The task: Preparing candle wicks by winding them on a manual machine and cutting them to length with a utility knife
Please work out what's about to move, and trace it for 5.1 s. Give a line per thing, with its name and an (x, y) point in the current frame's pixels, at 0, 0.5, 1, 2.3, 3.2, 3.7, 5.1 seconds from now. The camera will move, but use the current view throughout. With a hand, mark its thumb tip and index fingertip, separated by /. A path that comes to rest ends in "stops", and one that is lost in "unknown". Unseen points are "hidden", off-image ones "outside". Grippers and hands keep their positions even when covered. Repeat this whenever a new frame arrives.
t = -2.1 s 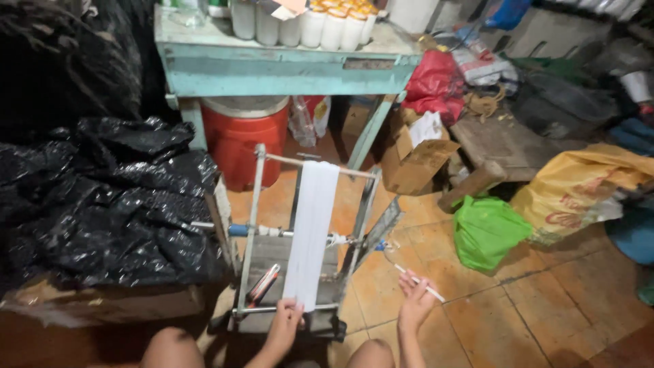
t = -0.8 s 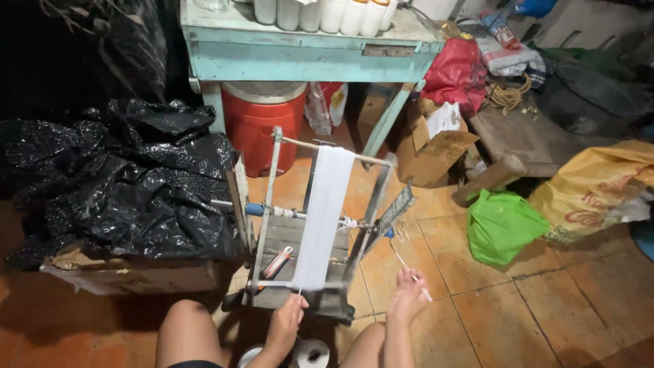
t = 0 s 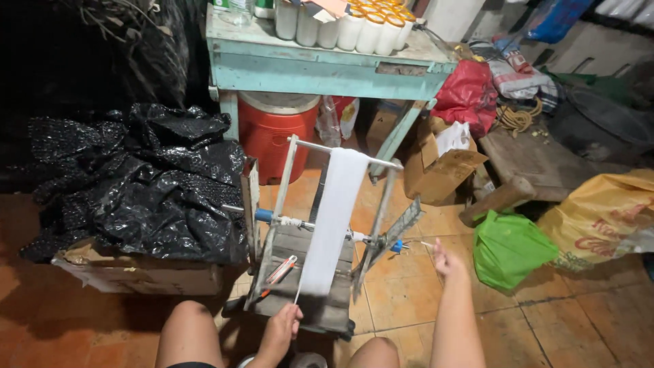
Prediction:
white wick string skein: (334, 220) (336, 235) (335, 237) (330, 236) stops
thin crank handle: (433, 247) (432, 258) (398, 282) (409, 280) (407, 243) (401, 289) (423, 285)
left hand: (295, 308)/(299, 321) (298, 334)/(306, 339) (301, 335)/(307, 344) (301, 326)/(305, 339) stops
right hand: (441, 248)/(438, 243) (446, 263)/(441, 263) (383, 294)/(387, 287) (418, 295)/(415, 287) (411, 231)/(400, 242) (401, 300)/(394, 307) (427, 284)/(422, 280)

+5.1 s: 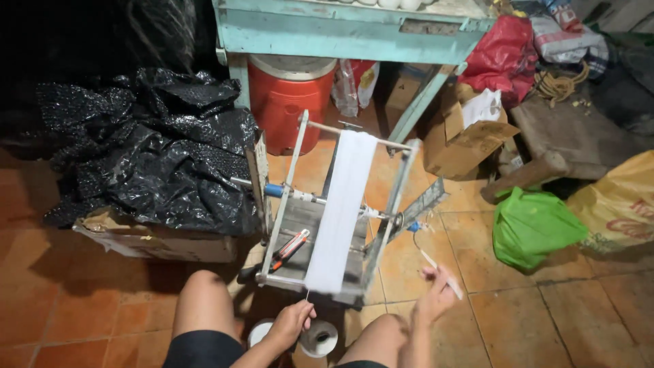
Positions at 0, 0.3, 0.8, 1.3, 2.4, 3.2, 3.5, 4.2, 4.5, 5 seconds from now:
metal winding reel frame: (335, 208) (341, 221) (339, 208) (344, 199) (344, 200) (335, 210) (335, 216) (337, 205) (346, 197) (337, 205)
white wick string skein: (341, 210) (351, 220) (350, 198) (355, 190) (351, 198) (347, 212) (343, 222) (345, 208) (358, 194) (345, 207)
thin crank handle: (438, 271) (451, 196) (429, 248) (453, 200) (422, 241) (421, 233) (446, 238) (451, 255) (456, 201) (434, 245)
right hand: (443, 269)/(437, 265) (453, 188)/(448, 191) (424, 242)/(429, 249) (454, 189)/(448, 195) (422, 233)/(427, 237) (416, 224)/(424, 232) (454, 235)/(444, 235) (453, 247)/(448, 256) (459, 192)/(450, 200) (432, 243)/(433, 247)

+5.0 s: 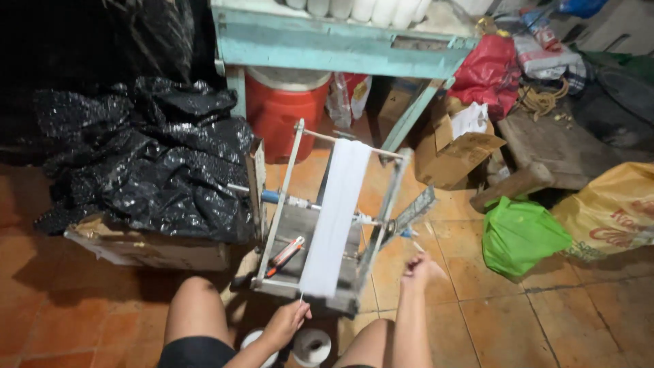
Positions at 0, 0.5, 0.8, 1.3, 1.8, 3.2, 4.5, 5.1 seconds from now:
metal winding reel frame: (329, 215) (338, 206) (326, 216) (333, 228) (333, 205) (330, 209) (331, 207) (337, 211)
white wick string skein: (336, 217) (348, 201) (334, 217) (344, 225) (341, 199) (339, 204) (340, 206) (345, 203)
thin crank handle: (422, 254) (443, 207) (422, 232) (431, 231) (416, 247) (434, 213) (406, 244) (404, 246)
left hand: (307, 306)/(307, 319) (311, 308)/(312, 321) (307, 317)/(313, 322) (302, 317)/(308, 321) (302, 306)/(304, 319) (309, 305)/(311, 319) (307, 291)/(308, 305) (304, 303)/(305, 307)
right hand: (420, 252)/(422, 255) (440, 205)/(435, 213) (432, 216)/(426, 230) (437, 215)/(434, 217) (414, 241)/(416, 246) (432, 218)/(429, 212) (407, 235)/(406, 237) (381, 258)/(381, 254)

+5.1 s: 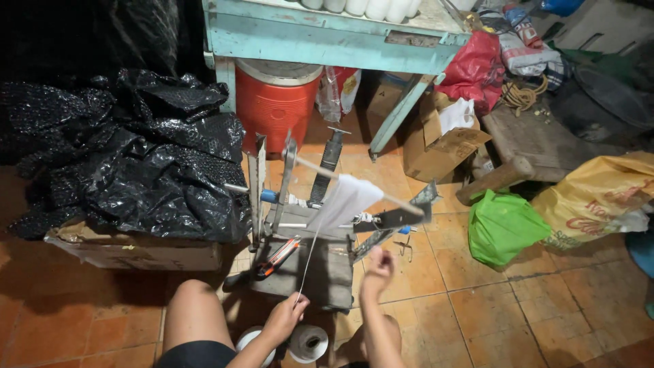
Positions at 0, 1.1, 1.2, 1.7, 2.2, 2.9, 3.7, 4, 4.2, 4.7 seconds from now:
white wick string skein: (343, 202) (351, 190) (352, 191) (353, 195) (352, 203) (351, 208) (346, 196) stops
left hand: (306, 303)/(306, 307) (337, 217)/(326, 204) (337, 219)/(328, 204) (335, 217)/(325, 211) (337, 222)/(324, 220) (330, 221)/(327, 221) (326, 242)/(320, 221) (314, 258)/(312, 242) (312, 261)/(313, 252) (295, 293)/(294, 275)
right hand: (380, 255)/(380, 252) (337, 209)/(347, 198) (335, 209)/(345, 199) (336, 214)/(342, 208) (335, 218)/(338, 218) (327, 220)/(336, 210) (335, 205)/(340, 219) (333, 215)/(333, 211) (333, 222)/(334, 214) (317, 223)/(329, 213)

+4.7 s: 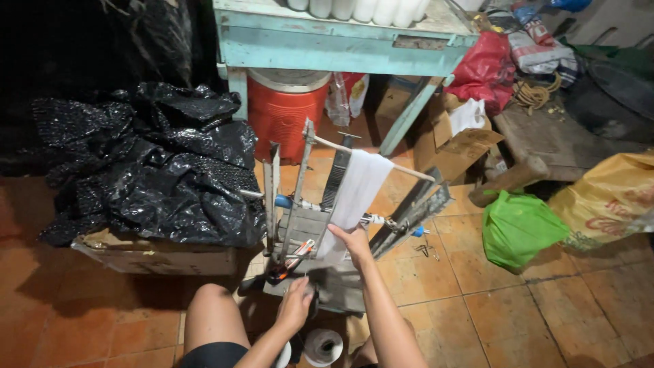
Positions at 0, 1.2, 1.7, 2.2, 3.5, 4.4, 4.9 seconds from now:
orange and black utility knife: (293, 261) (291, 297) (381, 326) (362, 324) (360, 293) (352, 292) (344, 278)
left hand: (309, 296)/(307, 279) (284, 325)/(285, 312) (335, 323)/(334, 299) (332, 334)/(331, 309) (327, 315)/(328, 308) (325, 314)/(326, 311) (315, 301)/(316, 306)
right hand: (330, 226)/(341, 216) (346, 236)/(355, 224) (349, 294)/(335, 289) (342, 294)/(327, 294) (332, 296)/(324, 295) (332, 296)/(324, 293) (344, 271)/(325, 267)

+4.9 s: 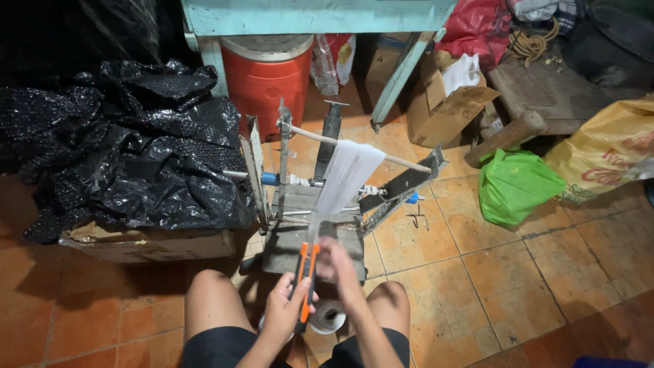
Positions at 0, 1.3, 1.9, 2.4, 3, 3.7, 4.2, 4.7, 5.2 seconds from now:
orange and black utility knife: (306, 274) (299, 240) (319, 194) (323, 187) (331, 193) (332, 193) (327, 196) (332, 198) (324, 196)
left hand: (306, 280)/(308, 285) (296, 259)/(302, 232) (314, 205)/(316, 193) (315, 199)/(313, 188) (325, 199)/(320, 190) (321, 192)/(321, 198) (312, 193)/(313, 201) (316, 193)/(318, 203) (313, 191)/(313, 200)
right hand: (333, 248)/(314, 245) (326, 200)/(330, 197) (334, 192)/(327, 199) (338, 190)/(330, 195) (333, 200)/(329, 197) (337, 198)/(336, 204) stops

